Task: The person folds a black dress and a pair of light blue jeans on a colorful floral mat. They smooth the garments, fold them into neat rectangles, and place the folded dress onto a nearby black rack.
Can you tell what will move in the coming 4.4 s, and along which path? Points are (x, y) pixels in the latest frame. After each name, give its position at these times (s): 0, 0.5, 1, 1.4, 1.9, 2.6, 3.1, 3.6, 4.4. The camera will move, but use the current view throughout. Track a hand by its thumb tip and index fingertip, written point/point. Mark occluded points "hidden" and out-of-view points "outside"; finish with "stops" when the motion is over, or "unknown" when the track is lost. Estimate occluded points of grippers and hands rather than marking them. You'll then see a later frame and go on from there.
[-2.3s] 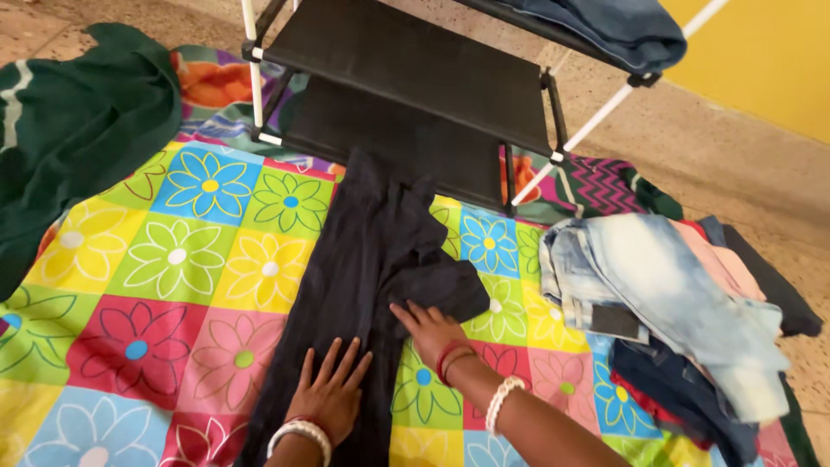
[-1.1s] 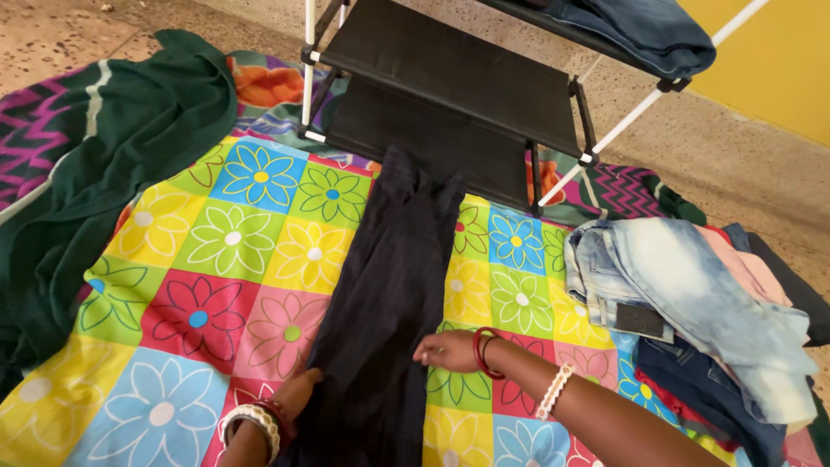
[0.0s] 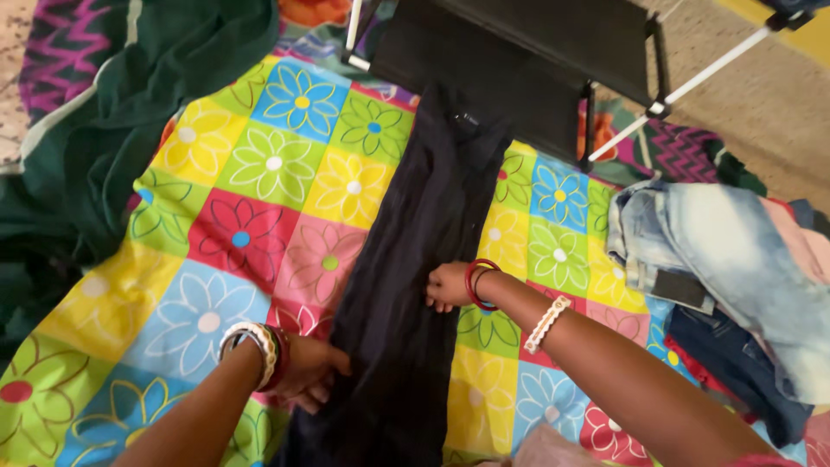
black pinstriped dress: (402, 292) (406, 276) (393, 266) (402, 261) (394, 265) (414, 229) (411, 230) (410, 231) (417, 235)
left hand: (348, 376)/(340, 400) (327, 430)/(331, 436) (311, 424)/(320, 437) (311, 423)/(313, 445) (325, 322)/(314, 326) (398, 187)/(391, 166) (411, 121)/(401, 128) (406, 137)/(403, 118) (397, 195)/(392, 166)
right hand: (426, 293)/(430, 307) (422, 320)/(418, 329) (379, 443)/(324, 439) (396, 450)/(331, 443) (369, 359)/(348, 331) (431, 199)/(440, 178) (437, 184)/(441, 193) (449, 193)/(457, 195) (420, 184)/(429, 158)

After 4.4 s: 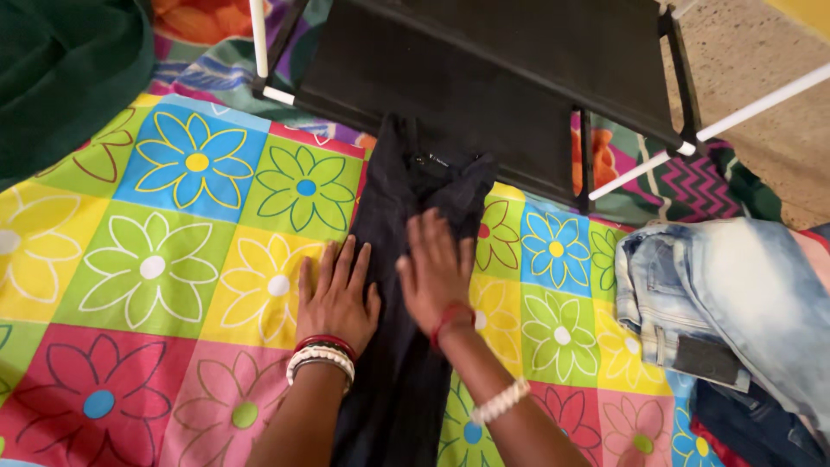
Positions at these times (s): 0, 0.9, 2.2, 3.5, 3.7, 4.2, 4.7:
black pinstriped dress: (402, 344) (372, 392) (391, 324) (382, 403) (380, 412) (378, 420) (373, 436)
left hand: (372, 290)/(362, 247) outside (313, 371)/(315, 373) outside outside (285, 458)/(308, 425) outside
right hand: (402, 265)/(414, 226) outside (450, 388)/(421, 404) outside outside (453, 454)/(438, 434) outside

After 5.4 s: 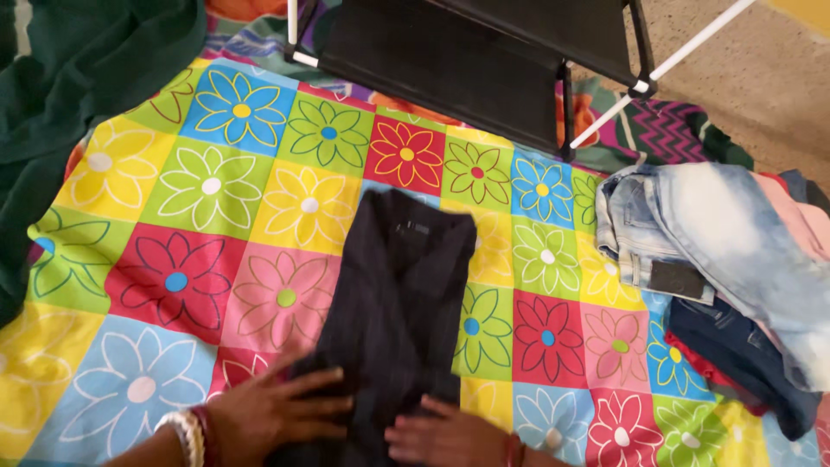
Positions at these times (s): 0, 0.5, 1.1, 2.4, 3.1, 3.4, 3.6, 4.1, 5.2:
black pinstriped dress: (392, 350) (396, 298) (386, 321) (389, 323) (387, 314) (391, 315) (390, 313) (394, 307) (391, 301)
left hand: (272, 452)/(349, 424) (340, 305)/(331, 313) (323, 330)/(292, 324) (379, 295)/(378, 254) (408, 269)/(415, 241) (374, 242)/(368, 208) (394, 317)/(394, 265) (390, 313)/(392, 271) (389, 308)/(394, 265)
right hand: (433, 458)/(396, 447) (463, 329)/(439, 341) (463, 331)/(475, 330) (406, 307)/(401, 267) (402, 298)/(403, 267) (448, 261)/(465, 226) (390, 323)/(390, 275) (414, 271)/(408, 236) (442, 260)/(444, 221)

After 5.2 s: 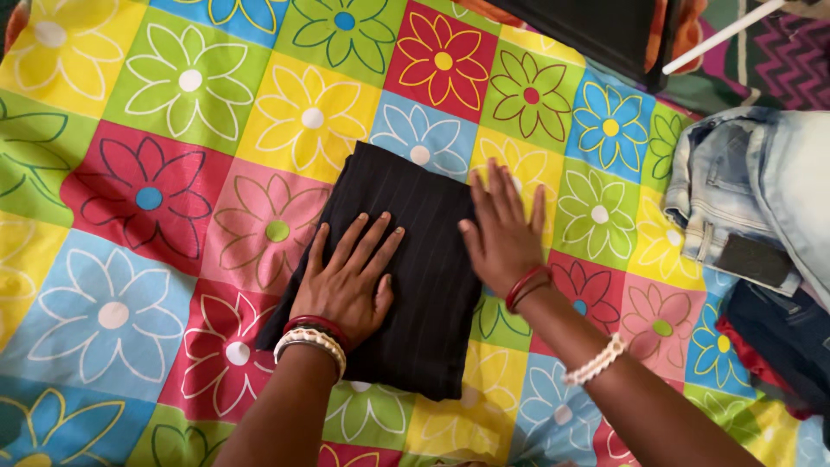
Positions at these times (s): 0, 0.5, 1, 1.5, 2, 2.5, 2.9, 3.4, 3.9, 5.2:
black pinstriped dress: (389, 270) (386, 274) (381, 286) (381, 304) (386, 297) (390, 292) (397, 291) (566, 232) (789, 187) hidden
left hand: (385, 280)/(397, 227) (387, 279)/(394, 228) (382, 272)/(382, 218) (347, 282)/(337, 233) (302, 220)/(317, 216) (362, 271)/(346, 221) (358, 235)/(318, 191) (480, 129)/(464, 20) outside unknown
right hand: (462, 226)/(474, 175) (407, 230)/(406, 185) (405, 268)/(409, 218) (379, 241)/(368, 195) (312, 371)/(299, 325) (467, 253)/(498, 211) (439, 281)/(470, 245) (592, 234)/(615, 199) outside unknown

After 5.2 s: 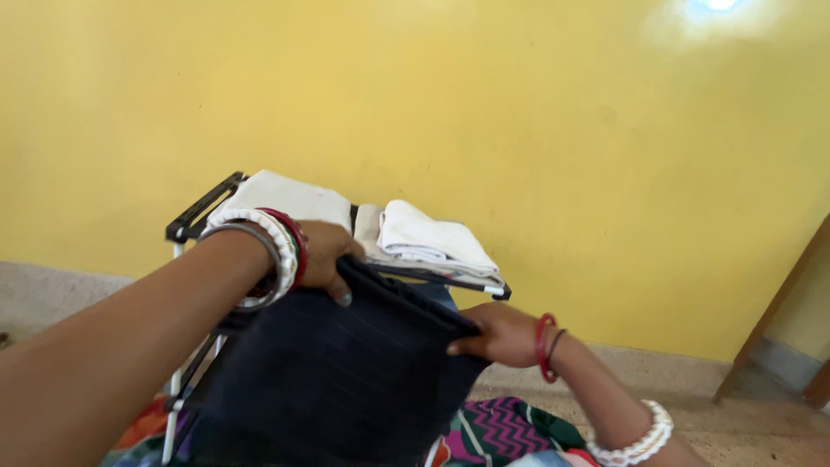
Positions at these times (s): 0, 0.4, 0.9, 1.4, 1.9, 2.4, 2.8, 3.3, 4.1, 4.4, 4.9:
black pinstriped dress: (344, 376) (433, 205) (441, 195) (439, 200) (456, 208) hidden hidden hidden hidden hidden hidden
light blue faded jeans: (538, 461) (538, 461) (538, 461) (538, 461) (538, 461) (538, 461) (538, 461) (559, 435) (567, 429) (557, 444) outside
left hand: (349, 308)/(363, 269) (390, 143)/(394, 137) (399, 201)/(403, 195) (397, 240)/(411, 207) (435, 333)/(431, 288) (436, 424)/(430, 381) outside/(456, 435) outside outside/(474, 464) outside outside
right hand: (452, 349)/(461, 340) (521, 193)/(502, 178) (492, 240)/(482, 221) (487, 264)/(486, 232) (449, 324)/(459, 304) (461, 421)/(465, 398) (480, 462)/(483, 441) outside/(518, 463) outside/(554, 466) outside outside

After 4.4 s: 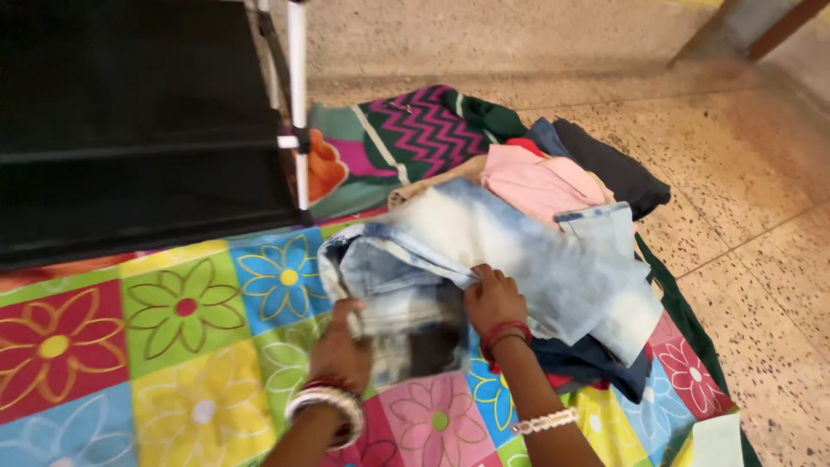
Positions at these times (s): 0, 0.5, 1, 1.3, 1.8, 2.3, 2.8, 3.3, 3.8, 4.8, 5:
light blue faded jeans: (473, 259) outside hidden hidden hidden outside outside outside outside outside outside
left hand: (367, 337)/(356, 303) outside outside outside outside outside outside outside outside outside/(101, 445) outside/(216, 417)
right hand: (473, 283)/(474, 268) (366, 396)/(355, 378) (241, 422)/(241, 414) (94, 413)/(67, 381) (173, 390)/(155, 369) (208, 443)/(205, 378) (386, 343)/(365, 302) outside/(150, 456) outside/(265, 427) (309, 407)/(297, 373) (330, 456)/(329, 385)

